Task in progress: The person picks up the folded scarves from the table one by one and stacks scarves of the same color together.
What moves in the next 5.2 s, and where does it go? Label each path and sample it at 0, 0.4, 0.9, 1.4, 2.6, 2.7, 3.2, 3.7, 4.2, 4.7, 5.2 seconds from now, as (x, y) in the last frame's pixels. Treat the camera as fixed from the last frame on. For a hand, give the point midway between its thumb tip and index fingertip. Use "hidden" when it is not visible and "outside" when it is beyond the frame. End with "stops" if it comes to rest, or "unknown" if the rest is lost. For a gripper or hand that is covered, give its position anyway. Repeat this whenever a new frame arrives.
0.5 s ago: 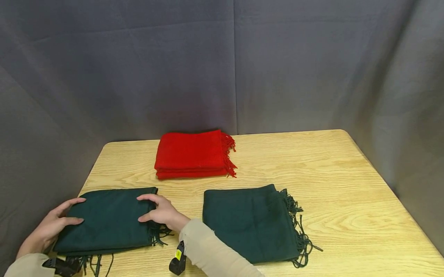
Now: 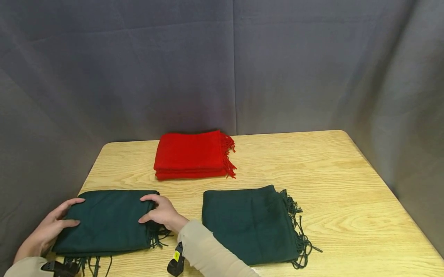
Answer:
folded dark green fringed scarf: (108, 222) (108, 223) (109, 224) (109, 223) (109, 213) (110, 212) (115, 206) (120, 205) (126, 205) (133, 204) (145, 200)
right hand: (146, 207) (144, 208) (142, 210) (143, 207) (145, 194) (146, 193) (151, 187) (157, 184) (163, 182) (171, 179) (182, 175)

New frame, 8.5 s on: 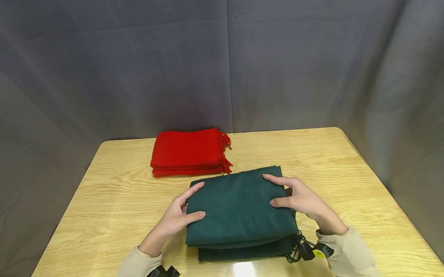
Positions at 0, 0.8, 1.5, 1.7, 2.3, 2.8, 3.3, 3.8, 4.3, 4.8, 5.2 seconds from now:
folded dark green fringed scarf: hidden (240, 218) (240, 218) (240, 218) (240, 218) (240, 218) (241, 218) (240, 218) (241, 217) (243, 213) (247, 207)

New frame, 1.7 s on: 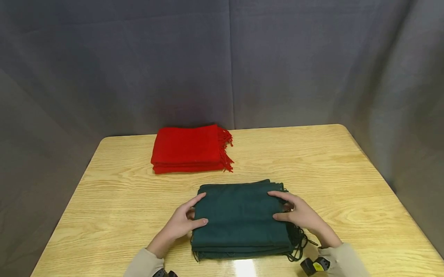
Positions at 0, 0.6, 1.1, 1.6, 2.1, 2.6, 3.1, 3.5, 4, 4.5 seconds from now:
folded dark green fringed scarf: (241, 216) (241, 217) (241, 216) (242, 216) (241, 216) (242, 215) (244, 211) (248, 206) (253, 199) (257, 194)
folded dark green fringed scarf: (243, 255) (243, 255) (243, 255) (244, 255) (244, 255) (244, 254) (245, 250) (249, 244) (254, 238) (258, 231)
left hand: (209, 202) (198, 201) (202, 201) (206, 204) (213, 203) (217, 207) (220, 202) (223, 197) (228, 191) (230, 185)
right hand: (269, 200) (285, 196) (282, 198) (273, 199) (265, 199) (263, 203) (266, 200) (270, 195) (275, 189) (278, 183)

